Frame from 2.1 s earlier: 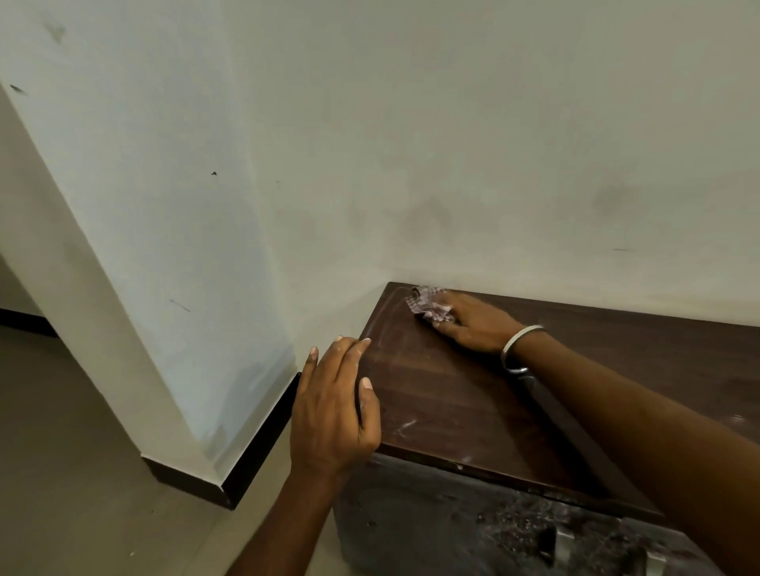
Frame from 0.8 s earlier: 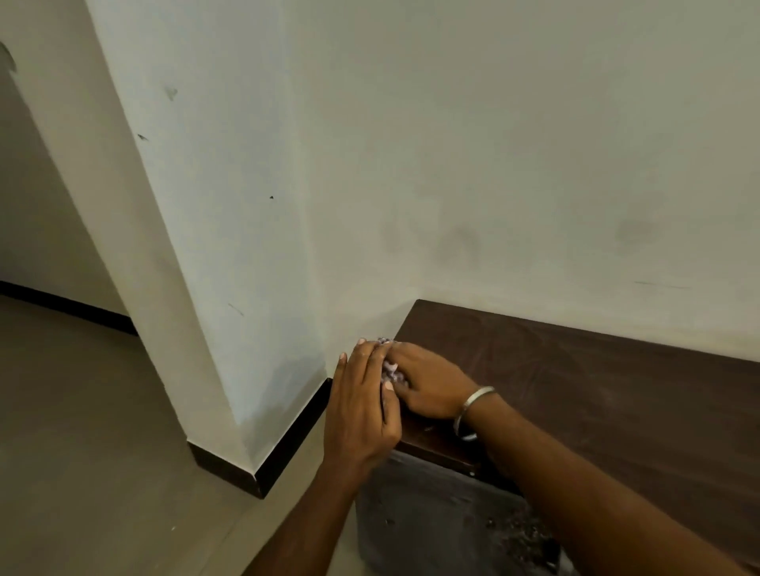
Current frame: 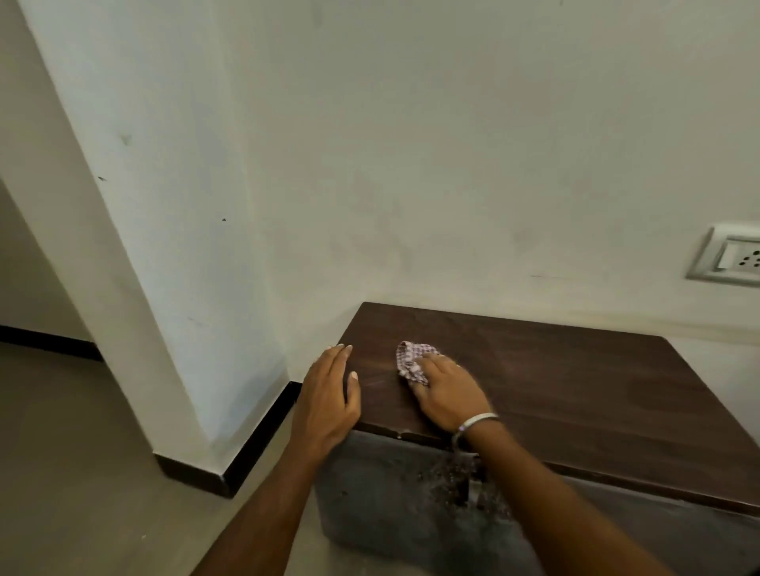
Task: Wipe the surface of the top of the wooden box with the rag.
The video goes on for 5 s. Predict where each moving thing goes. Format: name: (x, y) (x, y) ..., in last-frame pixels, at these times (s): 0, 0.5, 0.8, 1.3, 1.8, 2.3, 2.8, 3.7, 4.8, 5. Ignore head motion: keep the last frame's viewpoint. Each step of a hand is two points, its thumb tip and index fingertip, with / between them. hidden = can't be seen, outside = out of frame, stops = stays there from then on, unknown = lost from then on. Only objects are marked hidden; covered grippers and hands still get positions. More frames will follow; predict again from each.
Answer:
purple and white checkered rag: (414, 361) (661, 369) (459, 320) (425, 313) (656, 353) (372, 348) (462, 359) (625, 411) (258, 430) (269, 411)
left hand: (354, 373)/(347, 347) (361, 378)/(352, 353) (358, 375)/(352, 349) (358, 377)/(354, 351) (355, 378)/(346, 355) (352, 377)/(345, 347) (358, 375)/(347, 346) (353, 380)/(343, 350) (259, 438)/(241, 400) (265, 423)/(254, 421)
right hand: (414, 378)/(419, 355) (639, 376)/(666, 369) (447, 327)/(461, 312) (418, 323)/(429, 308) (644, 363)/(665, 351) (365, 367)/(372, 342) (453, 373)/(465, 350) (606, 425)/(631, 405) (264, 444)/(253, 416) (262, 429)/(265, 408)

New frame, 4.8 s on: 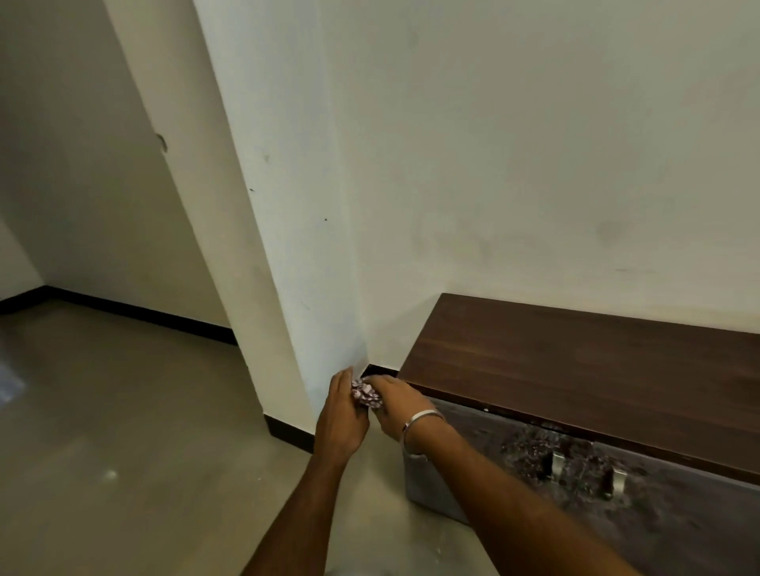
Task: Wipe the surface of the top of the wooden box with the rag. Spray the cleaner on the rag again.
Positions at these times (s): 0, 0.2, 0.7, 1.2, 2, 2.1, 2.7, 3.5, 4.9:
purple and white checkered rag: (366, 393) (377, 377) (516, 396) outside outside outside outside outside outside
left hand: (365, 400)/(350, 369) (374, 387)/(361, 386) (513, 382)/(523, 380) outside outside outside outside outside outside
right hand: (373, 403)/(363, 381) (376, 389)/(376, 373) (515, 382)/(516, 364) outside unknown

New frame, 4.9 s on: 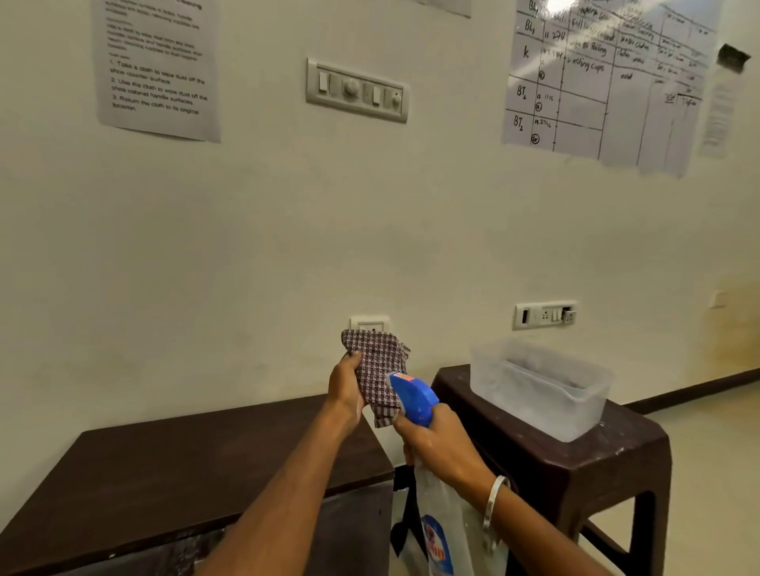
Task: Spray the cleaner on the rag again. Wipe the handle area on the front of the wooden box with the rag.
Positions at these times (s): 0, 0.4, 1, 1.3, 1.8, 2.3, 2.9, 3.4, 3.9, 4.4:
purple and white checkered rag: (380, 372) (385, 377) (388, 383) (403, 386) (472, 341) (510, 312) (491, 344) (478, 351) (455, 352) (359, 380)
clear spray bottle with blue nozzle: (437, 499) (455, 504) (455, 523) (467, 500) (517, 383) (583, 296) (583, 340) (576, 345) stops
left hand: (359, 357)/(378, 353) (362, 359)/(379, 354) (368, 365)/(384, 360) (383, 366)/(397, 362) (464, 332)/(467, 318) (502, 304)/(498, 287) (481, 338)/(482, 323) (468, 343)/(470, 329) (455, 328)/(449, 319) (351, 366)/(335, 355)
right hand: (395, 418)/(402, 433) (418, 425)/(423, 437) (415, 445)/(420, 451) (430, 424)/(434, 432) (490, 291)/(493, 308) (581, 211)/(592, 225) (569, 284)/(587, 293) (555, 296)/(608, 297) (479, 314)/(489, 301) (354, 369)/(359, 349)

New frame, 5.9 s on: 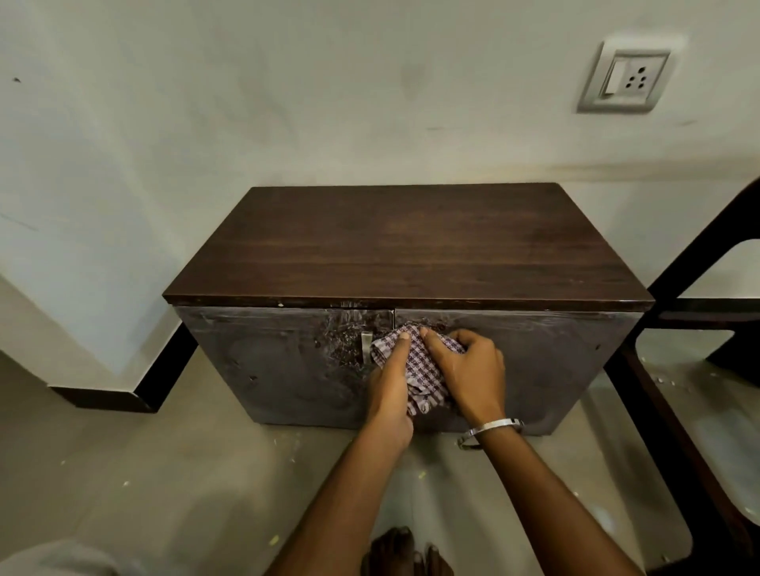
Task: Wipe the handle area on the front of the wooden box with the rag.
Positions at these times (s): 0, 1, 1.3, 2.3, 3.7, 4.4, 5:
purple and white checkered rag: (418, 368) (423, 398) (422, 399) (390, 413) (357, 379) (366, 394) (366, 396)
left hand: (414, 338)/(426, 349) (415, 373)/(418, 380) (413, 371)/(415, 376) (391, 376)/(398, 385) (353, 350)/(362, 356) (363, 372)/(363, 371) (364, 371)/(357, 372)
right hand: (426, 326)/(434, 351) (432, 368)/(432, 372) (426, 374)/(431, 370) (404, 381)/(407, 388) (369, 352)/(375, 349) (376, 361)/(382, 369) (375, 364)/(381, 371)

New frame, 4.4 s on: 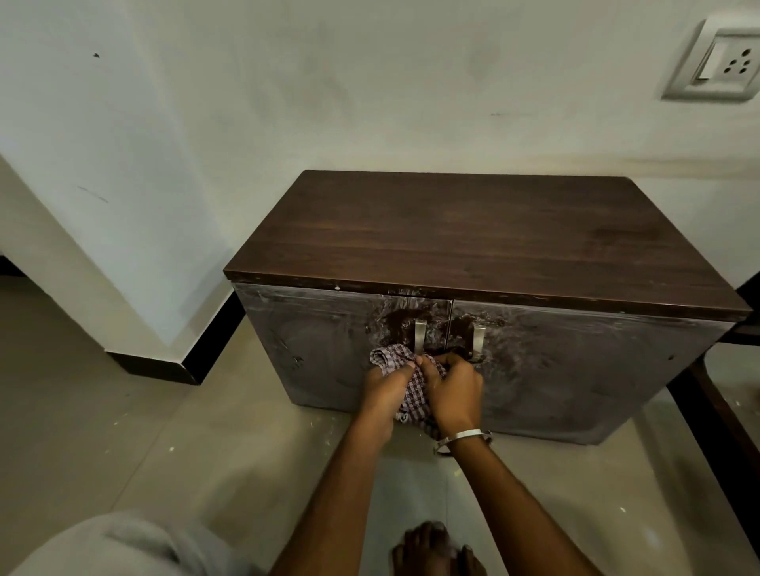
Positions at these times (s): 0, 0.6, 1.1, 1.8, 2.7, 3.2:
purple and white checkered rag: (412, 385) (411, 387) (409, 381) (602, 223) outside outside
left hand: (411, 363)/(409, 362) (412, 362)/(402, 362) (405, 348)/(399, 343) (602, 156)/(552, 164) outside outside
right hand: (425, 353)/(430, 361) (423, 355)/(427, 363) (409, 371)/(415, 361) (612, 198)/(614, 186) unknown

